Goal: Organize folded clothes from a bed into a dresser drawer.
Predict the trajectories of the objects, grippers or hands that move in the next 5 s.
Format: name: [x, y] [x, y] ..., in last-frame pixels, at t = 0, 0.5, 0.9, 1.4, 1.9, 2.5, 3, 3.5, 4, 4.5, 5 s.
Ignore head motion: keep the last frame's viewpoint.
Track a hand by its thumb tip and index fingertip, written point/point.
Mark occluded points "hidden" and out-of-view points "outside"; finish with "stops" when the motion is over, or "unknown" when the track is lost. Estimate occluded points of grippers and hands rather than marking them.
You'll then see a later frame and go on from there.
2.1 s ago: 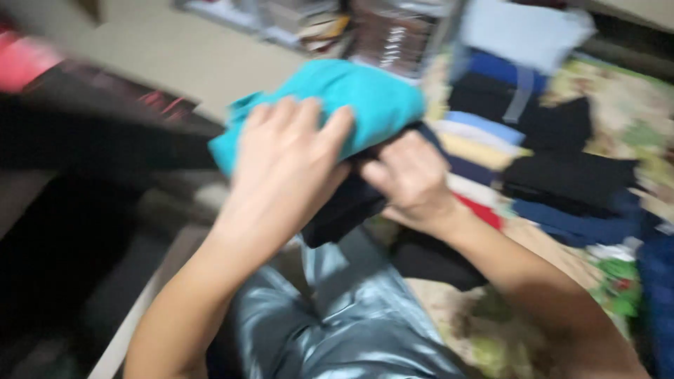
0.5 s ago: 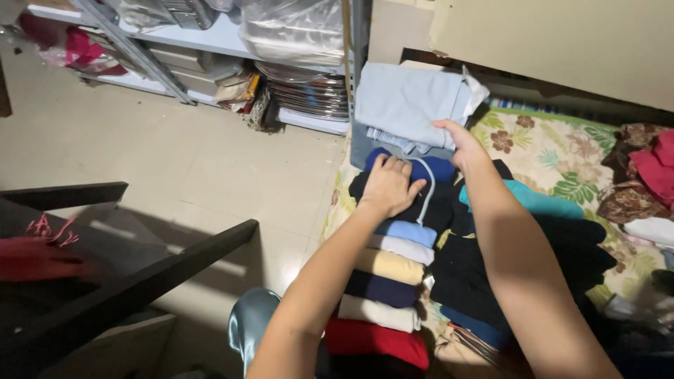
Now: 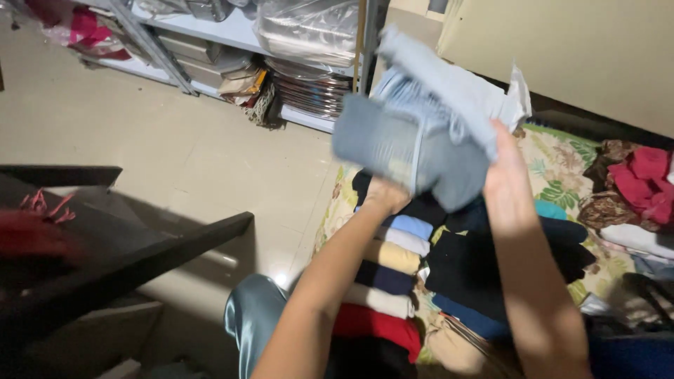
folded pale blue and grey clothes stack: [432, 121] [204, 232] outside outside outside outside stops
black rolled clothes bunch: [369, 358] [369, 358] [369, 358] [369, 358] [369, 358] [369, 358] [369, 358] [369, 358] [369, 358] [347, 314] [348, 299]
left hand: [417, 182]/[414, 160] [130, 246]/[165, 224] outside outside outside outside outside outside [204, 264]/[216, 249] [342, 306]/[344, 298] [328, 316]/[331, 300]
right hand: [494, 121]/[478, 116] [274, 231]/[254, 222] outside/[52, 365] outside outside outside outside outside [240, 250]/[239, 242] [365, 272]/[363, 266] [354, 302]/[346, 275]

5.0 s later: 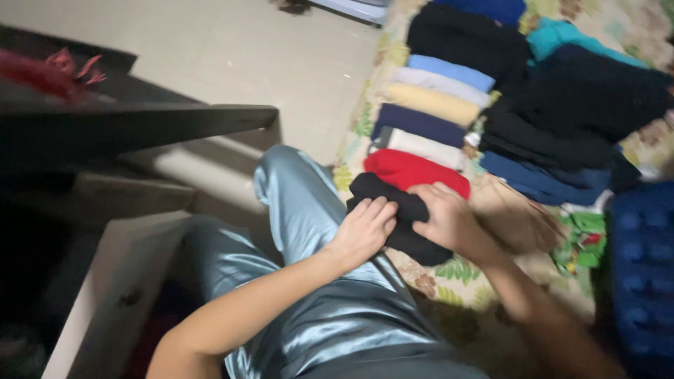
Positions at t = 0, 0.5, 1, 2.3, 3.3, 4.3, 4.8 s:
black rolled clothes bunch: [403, 219] outside [94, 285] hidden hidden hidden hidden
red folded garment: [416, 172] [416, 172] [416, 172] [371, 221] [402, 237] stops
black garment with yellow-marked tag: [542, 142] [542, 142] [542, 142] [542, 142] [542, 142] [541, 132] [560, 127]
left hand: [382, 237]/[386, 220] [56, 335]/[7, 317] [107, 303]/[94, 285] [329, 233]/[331, 212] [375, 223]/[389, 173] [478, 187]/[494, 133] [480, 156]/[497, 100]
right hand: [416, 224]/[408, 194] [81, 331]/outside [124, 256]/[82, 257] [381, 221]/[381, 203] [456, 181]/[457, 170] [566, 164]/[577, 145] [634, 130]/[646, 100]

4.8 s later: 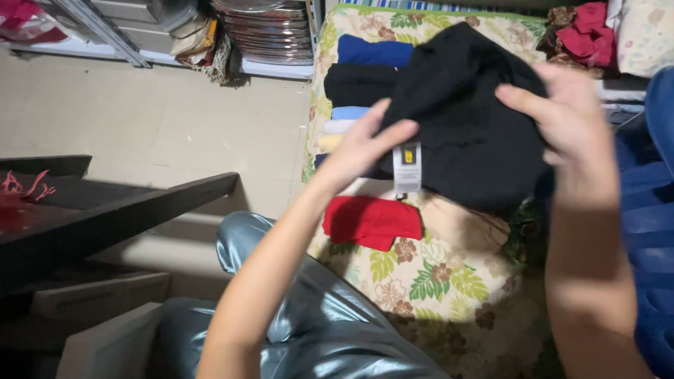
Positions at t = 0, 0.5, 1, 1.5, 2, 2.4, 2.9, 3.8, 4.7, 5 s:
black garment with yellow-marked tag: [469, 121] [380, 159] [400, 162] [391, 174] [372, 169] [366, 166] [355, 148] outside outside hidden
left hand: [411, 137]/[412, 99] [336, 168]/[310, 124] [381, 186]/[340, 126] [364, 174]/[355, 123] [395, 226]/[392, 198] [350, 198]/[356, 178] [344, 168]/[337, 142] outside outside [75, 335]/[78, 322]
right hand: [501, 96]/[501, 78] [409, 105]/[390, 119] [421, 136]/[420, 115] [428, 162]/[428, 136] [421, 182]/[400, 168] [383, 154]/[367, 137] [364, 132]/[379, 133] outside outside [235, 240]/[205, 237]

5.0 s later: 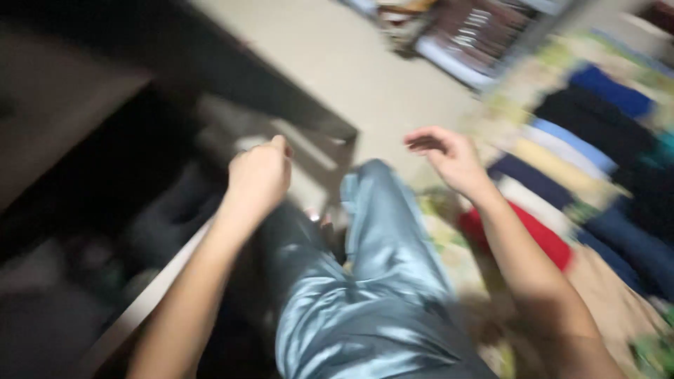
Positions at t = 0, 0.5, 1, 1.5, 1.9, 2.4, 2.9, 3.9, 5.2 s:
black garment with white tag: hidden outside outside outside [616, 159] [634, 150] [256, 184] [230, 182] hidden
left hand: [284, 165]/[284, 157] [628, 192]/[667, 174] outside [630, 135]/[623, 128] [574, 165]/[567, 136] [564, 160]/[594, 136] [236, 205]/[237, 180] [220, 204]/[212, 162] outside
right hand: [427, 159]/[407, 143] outside outside outside [579, 184]/[597, 163] [586, 187]/[614, 155] [299, 180]/[278, 162] [255, 179]/[225, 168] outside

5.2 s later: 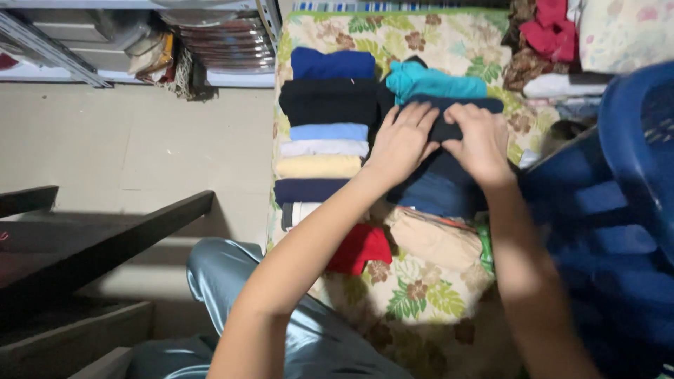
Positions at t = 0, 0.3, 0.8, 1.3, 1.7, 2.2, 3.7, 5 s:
dark rolled garment: [442, 128] [335, 160] outside outside outside outside hidden hidden
dark navy garment: [448, 166] [448, 166] hidden hidden hidden hidden [434, 137] [341, 199]
left hand: [432, 147]/[433, 107] [313, 170]/[315, 153] outside outside outside outside [391, 195]/[403, 175] [317, 232]/[313, 213]
right hand: [445, 146]/[449, 121] [346, 174]/[342, 140] outside outside outside/[12, 376] outside [447, 145]/[445, 124] [369, 212]/[369, 191]

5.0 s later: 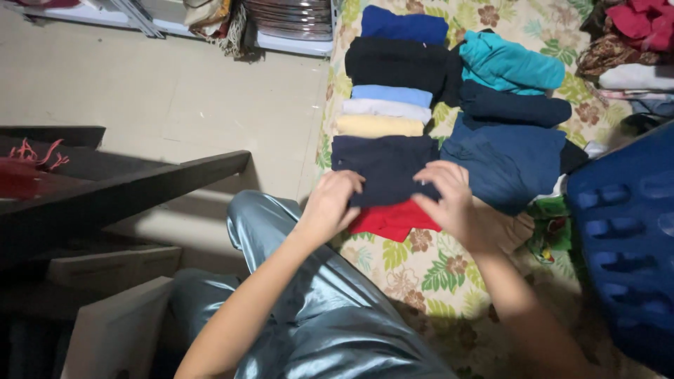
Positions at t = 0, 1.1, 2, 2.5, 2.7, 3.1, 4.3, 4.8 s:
dark navy garment: [388, 177] [391, 173] [403, 192] [390, 171] [408, 179] [387, 187] [379, 174] [374, 147]
left hand: [357, 208]/[357, 187] [368, 174]/[345, 143] [374, 163]/[360, 154] [392, 113]/[384, 99] [394, 188]/[396, 172] [396, 155]/[379, 133] [339, 199]/[367, 178] [341, 145]/[334, 158]
right hand: [414, 195]/[419, 173] [422, 169]/[430, 139] [402, 206]/[395, 193] [389, 201]/[378, 175] [412, 180]/[405, 165] [407, 193]/[415, 171] [417, 216]/[420, 205] [401, 133]/[413, 119]

